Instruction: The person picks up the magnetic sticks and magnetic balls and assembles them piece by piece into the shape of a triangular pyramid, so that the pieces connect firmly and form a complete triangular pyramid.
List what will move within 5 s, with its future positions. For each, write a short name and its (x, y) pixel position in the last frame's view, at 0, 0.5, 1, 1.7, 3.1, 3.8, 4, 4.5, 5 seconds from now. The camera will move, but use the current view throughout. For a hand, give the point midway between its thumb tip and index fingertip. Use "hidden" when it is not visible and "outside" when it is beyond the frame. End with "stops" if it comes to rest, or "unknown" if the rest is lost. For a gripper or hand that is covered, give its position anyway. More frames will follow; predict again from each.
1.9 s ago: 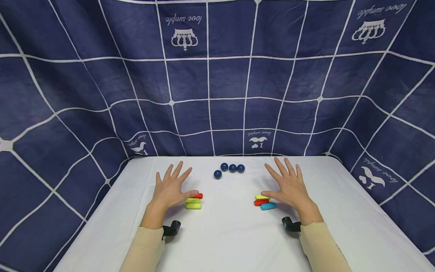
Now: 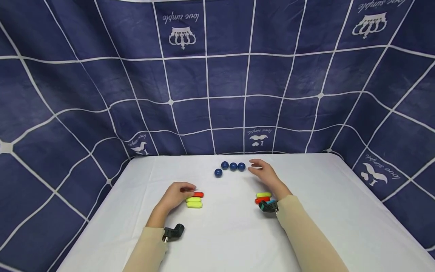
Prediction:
red magnetic stick: (197, 194) (196, 194) (194, 190) (191, 187) (211, 184) (218, 188) (219, 189) stops
dark blue magnetic ball: (241, 166) (241, 166) (241, 166) (243, 170) (244, 183) (235, 190) (233, 190) stops
left hand: (191, 193) (191, 193) (189, 191) (185, 189) (208, 186) (214, 190) (215, 191) stops
right hand: (248, 166) (243, 166) (241, 166) (243, 170) (244, 185) (233, 191) (231, 192) stops

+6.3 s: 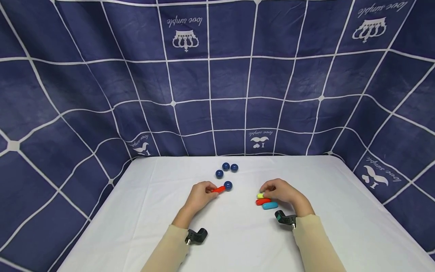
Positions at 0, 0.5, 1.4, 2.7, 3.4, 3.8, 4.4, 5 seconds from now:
red magnetic stick: (219, 190) (219, 190) (220, 190) (222, 193) (224, 203) (224, 204) (226, 202) (225, 200)
dark blue magnetic ball: (228, 185) (228, 185) (228, 185) (226, 185) (223, 192) (222, 192) (220, 192) (218, 191)
yellow magnetic stick: (262, 196) (261, 192) (244, 189) (236, 190) (233, 193) (233, 193) (231, 189) (228, 187)
right hand: (261, 196) (260, 194) (242, 191) (235, 193) (233, 195) (233, 194) (237, 175) (231, 167)

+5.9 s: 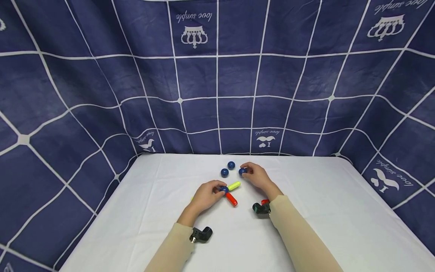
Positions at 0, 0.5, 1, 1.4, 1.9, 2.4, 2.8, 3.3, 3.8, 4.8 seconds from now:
dark blue magnetic ball: (243, 172) (245, 177) (243, 179) (244, 181) stops
right hand: (240, 172) (243, 177) (241, 180) (241, 182) (242, 185) (241, 184) (241, 184) (235, 177) (227, 172) (223, 175)

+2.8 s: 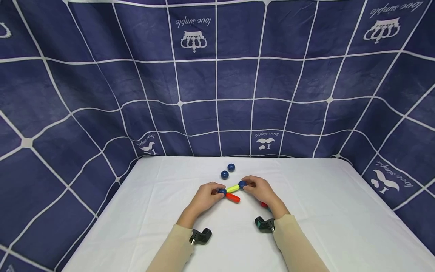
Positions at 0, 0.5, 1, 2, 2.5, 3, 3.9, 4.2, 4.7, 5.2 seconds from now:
dark blue magnetic ball: (224, 175) (224, 175) (224, 175) (225, 176) (226, 177) (229, 176) (245, 182) (245, 190) (246, 198) (244, 200)
right hand: (241, 186) (235, 178) (227, 173) (223, 177) (224, 178) (227, 177) (242, 183) (243, 191) (243, 200) (243, 202)

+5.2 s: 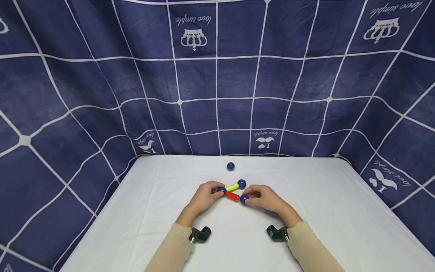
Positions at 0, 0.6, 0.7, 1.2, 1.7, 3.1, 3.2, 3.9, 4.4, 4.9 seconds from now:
red magnetic stick: hidden hidden hidden hidden hidden (266, 202) (266, 202) (262, 194) (258, 188) (252, 186)
right hand: (242, 201) (241, 201) (242, 201) (242, 199) (242, 199) (261, 205) (261, 204) (257, 194) (254, 187) (250, 184)

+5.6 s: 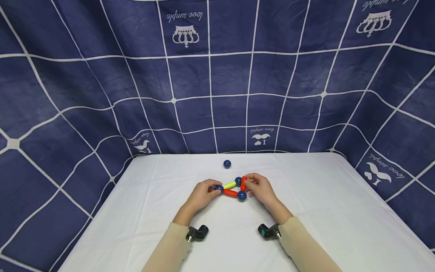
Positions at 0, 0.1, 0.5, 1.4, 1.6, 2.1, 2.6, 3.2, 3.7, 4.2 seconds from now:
right hand: (242, 182) (241, 182) (239, 184) (238, 188) (238, 188) (238, 188) (241, 182) (258, 191) (265, 205) (265, 202)

